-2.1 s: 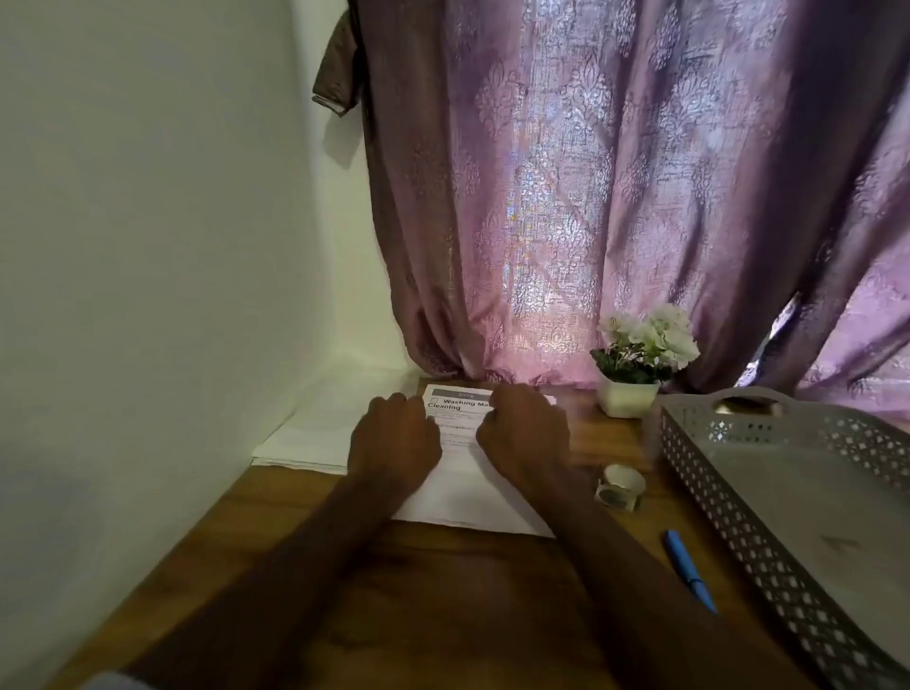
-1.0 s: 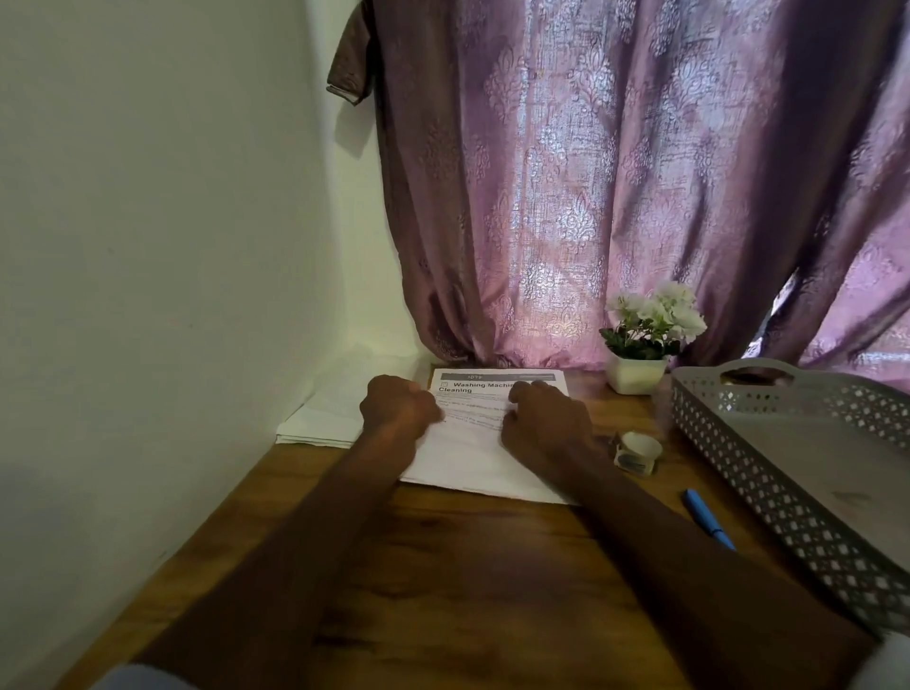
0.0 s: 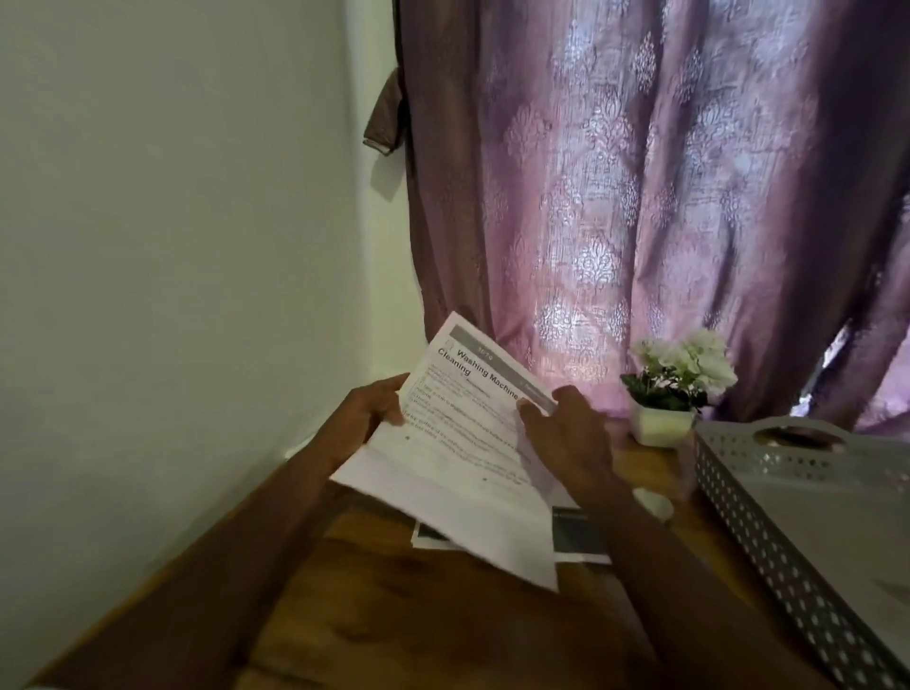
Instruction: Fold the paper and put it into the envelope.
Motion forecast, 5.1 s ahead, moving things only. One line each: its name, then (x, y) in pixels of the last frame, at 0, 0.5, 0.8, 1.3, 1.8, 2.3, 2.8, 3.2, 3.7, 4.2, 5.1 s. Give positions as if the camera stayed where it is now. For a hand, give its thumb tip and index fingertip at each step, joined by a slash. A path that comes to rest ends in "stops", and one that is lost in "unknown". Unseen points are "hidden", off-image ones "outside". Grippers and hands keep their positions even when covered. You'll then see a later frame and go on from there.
white printed paper sheet: (462, 444) (465, 457) (461, 456) (448, 478) (460, 462) (457, 450) (457, 448) (454, 455) (454, 454) (460, 447) (458, 411)
left hand: (400, 419)/(430, 388) (407, 383)/(429, 390) (407, 396)/(409, 388) (399, 396)/(402, 396) (392, 388)/(389, 373) (402, 398)/(397, 399) (394, 407)/(397, 395) (376, 407)/(392, 393) (385, 381)/(387, 383) (402, 380)/(400, 398) (393, 405)/(390, 394)
right hand: (524, 397)/(547, 401) (515, 407)/(517, 390) (516, 399)/(516, 395) (531, 409)/(522, 405) (500, 425)/(510, 407) (555, 367)/(539, 389) (514, 406)/(519, 391) (531, 407)/(519, 401) (526, 396)/(522, 393) (534, 392)/(536, 388) (519, 411)/(522, 399)

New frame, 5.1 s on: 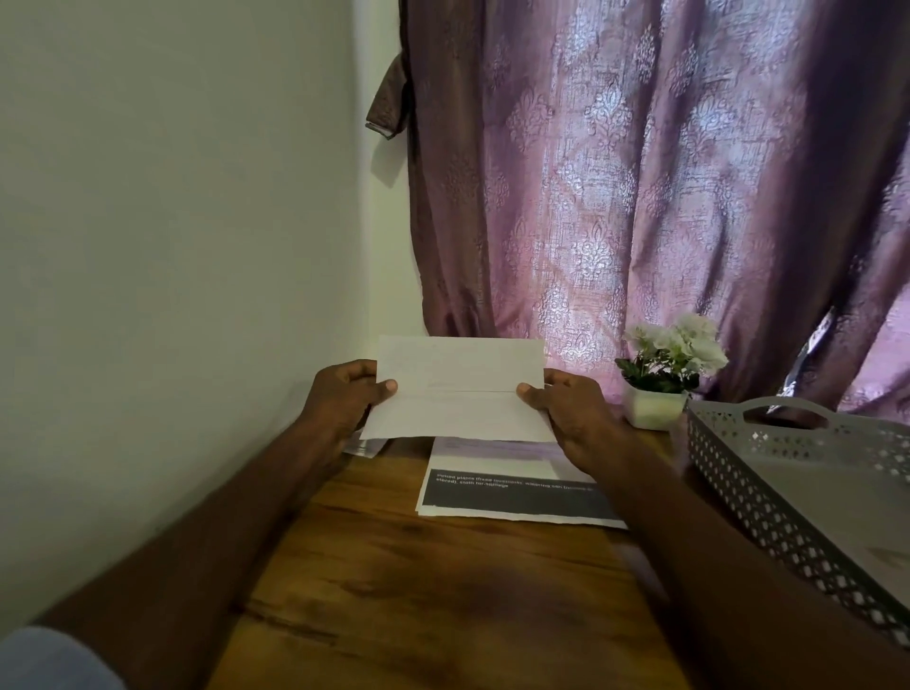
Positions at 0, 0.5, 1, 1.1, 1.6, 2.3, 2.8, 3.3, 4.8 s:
white printed paper sheet: (459, 388) (455, 401) (464, 392) (461, 384) (470, 461) (464, 616) (454, 595) (465, 598) (478, 450)
left hand: (395, 383)/(391, 372) (381, 390)/(393, 375) (396, 380)/(403, 366) (391, 372)/(398, 355) (396, 391)/(422, 405) (468, 571)/(475, 506) (441, 570)/(405, 505) (416, 565)/(384, 523) (450, 438)/(438, 438)
right hand: (519, 390)/(521, 379) (527, 388)/(516, 379) (536, 380)/(523, 364) (542, 371)/(527, 343) (567, 437)/(551, 435) (463, 567)/(444, 524) (475, 559)/(476, 500) (532, 557)/(565, 518) (523, 431)/(535, 411)

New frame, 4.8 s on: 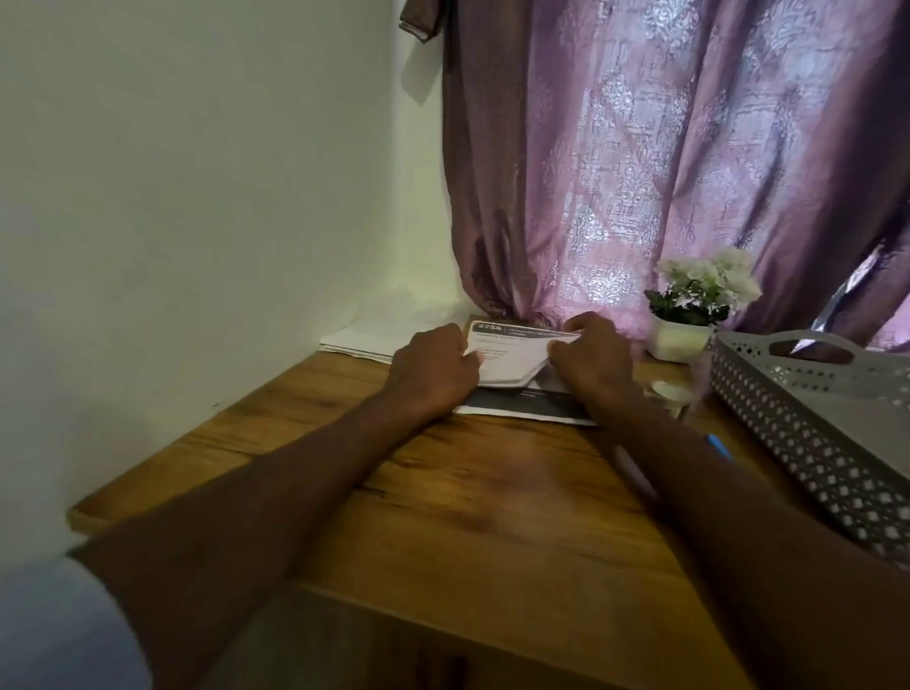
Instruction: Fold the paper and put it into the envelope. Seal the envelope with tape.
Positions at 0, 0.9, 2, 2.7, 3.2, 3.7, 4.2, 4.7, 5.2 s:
white printed paper sheet: (508, 361) (511, 366) (509, 370) (509, 370) (509, 370) (509, 370) (509, 370) (531, 348) (530, 352)
long white envelope: (378, 329) (378, 329) (378, 329) (344, 328) (451, 286) (464, 375) (405, 373) (392, 422) (388, 426)
left hand: (480, 350)/(467, 352) (481, 353)/(464, 336) (356, 345)/(362, 311) (346, 330)/(360, 304) (341, 262)/(367, 293) (543, 277)/(531, 305) (467, 306)/(465, 309) (443, 327)/(445, 324) (446, 319)/(434, 334)
right hand: (551, 348)/(563, 332) (531, 360)/(566, 363) (484, 336)/(488, 328) (371, 338)/(374, 340) (532, 251)/(531, 221) (559, 262)/(549, 238) (551, 324)/(550, 329) (511, 381)/(536, 364) (490, 367)/(535, 354)

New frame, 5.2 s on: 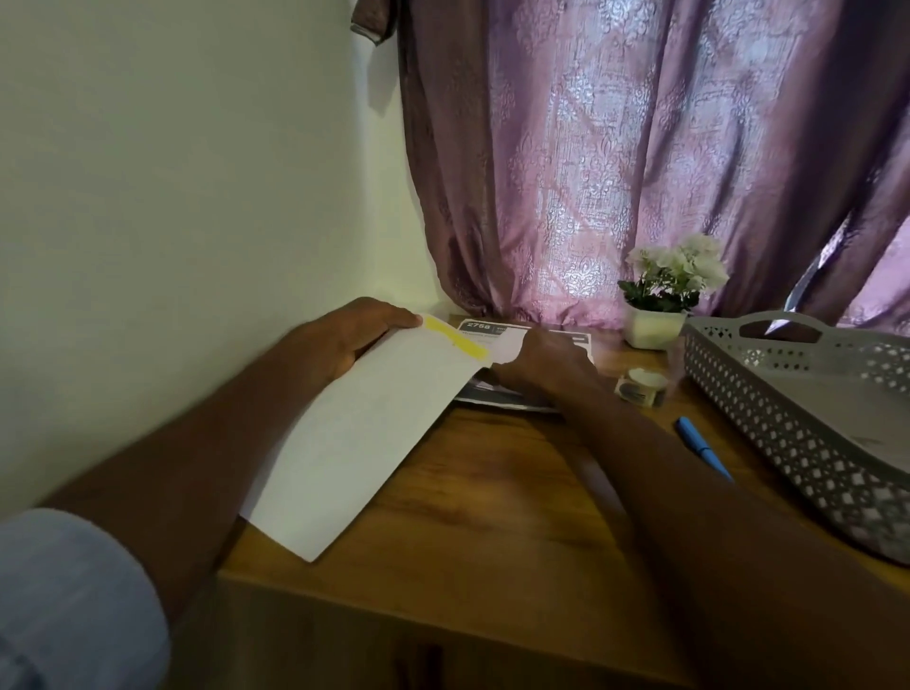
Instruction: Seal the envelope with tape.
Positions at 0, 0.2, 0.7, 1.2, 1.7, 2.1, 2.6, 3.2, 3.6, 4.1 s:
white printed paper sheet: (506, 349) (506, 348) (504, 338) (523, 318) (513, 295) (519, 284) (536, 250) (526, 251) (537, 252) (506, 253)
long white envelope: (368, 430) (376, 428) (387, 435) (389, 433) (399, 440) (398, 444) (399, 445) (399, 440) stops
left hand: (423, 321)/(414, 336) (418, 321)/(414, 339) (418, 326)/(421, 346) (424, 319)/(421, 334) (460, 320)/(449, 335) (472, 346)/(474, 339) (469, 348)/(476, 337) (468, 340)/(475, 332) (463, 332)/(469, 327) (461, 332)/(463, 325)
right hand: (469, 365)/(514, 350) (482, 380)/(519, 361) (481, 383)/(517, 356) (535, 317)/(535, 307) (519, 303)/(522, 286) (528, 303)/(550, 269) (528, 303)/(535, 283) (523, 300)/(529, 278) (529, 301)/(535, 276) (506, 309)/(516, 292)

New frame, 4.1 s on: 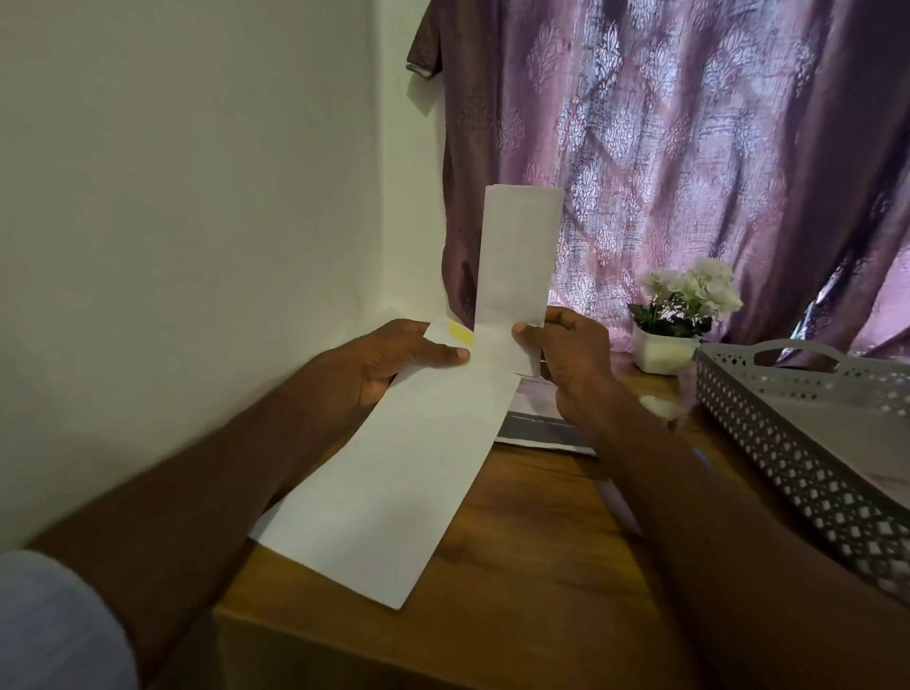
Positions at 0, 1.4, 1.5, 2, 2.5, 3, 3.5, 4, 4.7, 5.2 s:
white printed paper sheet: (515, 277) (502, 312) (507, 312) (518, 311) (515, 320) (499, 323) (503, 323) (503, 333) (500, 345) (503, 342)
long white envelope: (402, 460) (413, 464) (412, 465) (422, 452) (421, 449) (419, 447) (426, 449) (418, 455) stops
left hand: (468, 355)/(469, 346) (475, 358)/(476, 352) (476, 355)/(476, 354) (465, 352)/(465, 355) (471, 348)/(470, 354) (468, 347)/(466, 352) (468, 344)/(467, 351) (451, 337)/(457, 349) (465, 344)/(470, 357) (469, 347)/(473, 358)
right hand: (514, 332)/(524, 315) (502, 331)/(506, 334) (507, 331)/(511, 332) (525, 321)/(527, 327) (523, 335)/(526, 334) (525, 338)/(524, 336) (527, 326)/(524, 330) (521, 342)/(524, 337) (500, 356)/(503, 346) (502, 358)/(508, 340)

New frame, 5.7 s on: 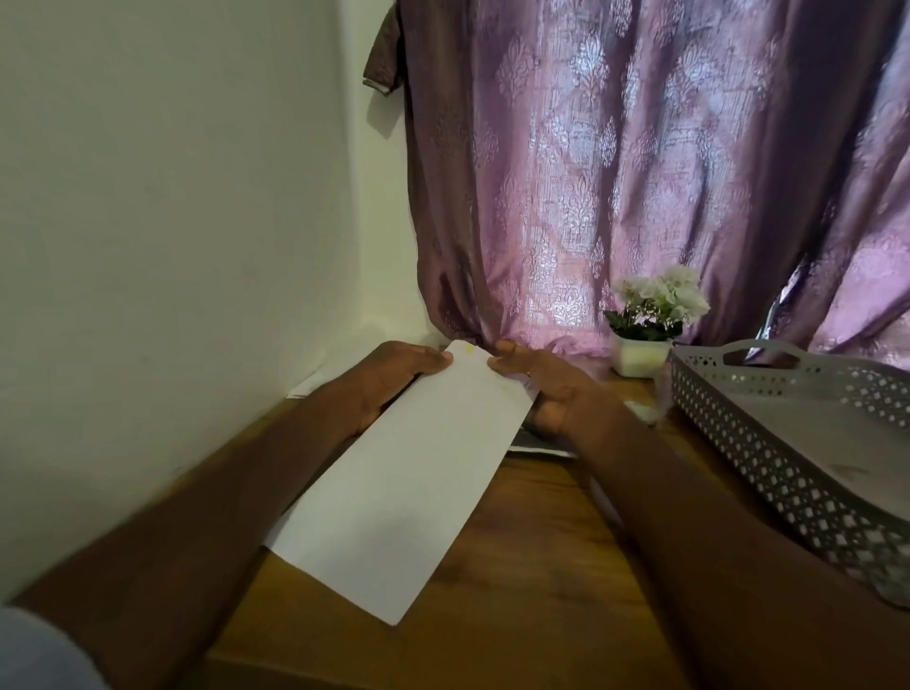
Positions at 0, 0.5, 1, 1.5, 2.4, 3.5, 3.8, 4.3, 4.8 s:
long white envelope: (411, 475) (407, 481) (404, 474) (401, 477) (413, 464) (430, 486) (429, 486) (450, 485) (470, 495)
left hand: (451, 359)/(455, 372) (448, 361)/(449, 373) (444, 351)/(445, 365) (447, 354)/(445, 367) (436, 346)/(437, 359) (437, 357)/(439, 358) (439, 355)/(437, 339) (440, 361)/(437, 347) (441, 333)/(440, 362)
right hand: (490, 372)/(490, 357) (481, 373)/(487, 358) (496, 335)/(485, 350) (493, 311)/(498, 358) (509, 314)/(492, 353) (477, 375)/(475, 356) (474, 371)/(476, 360) stops

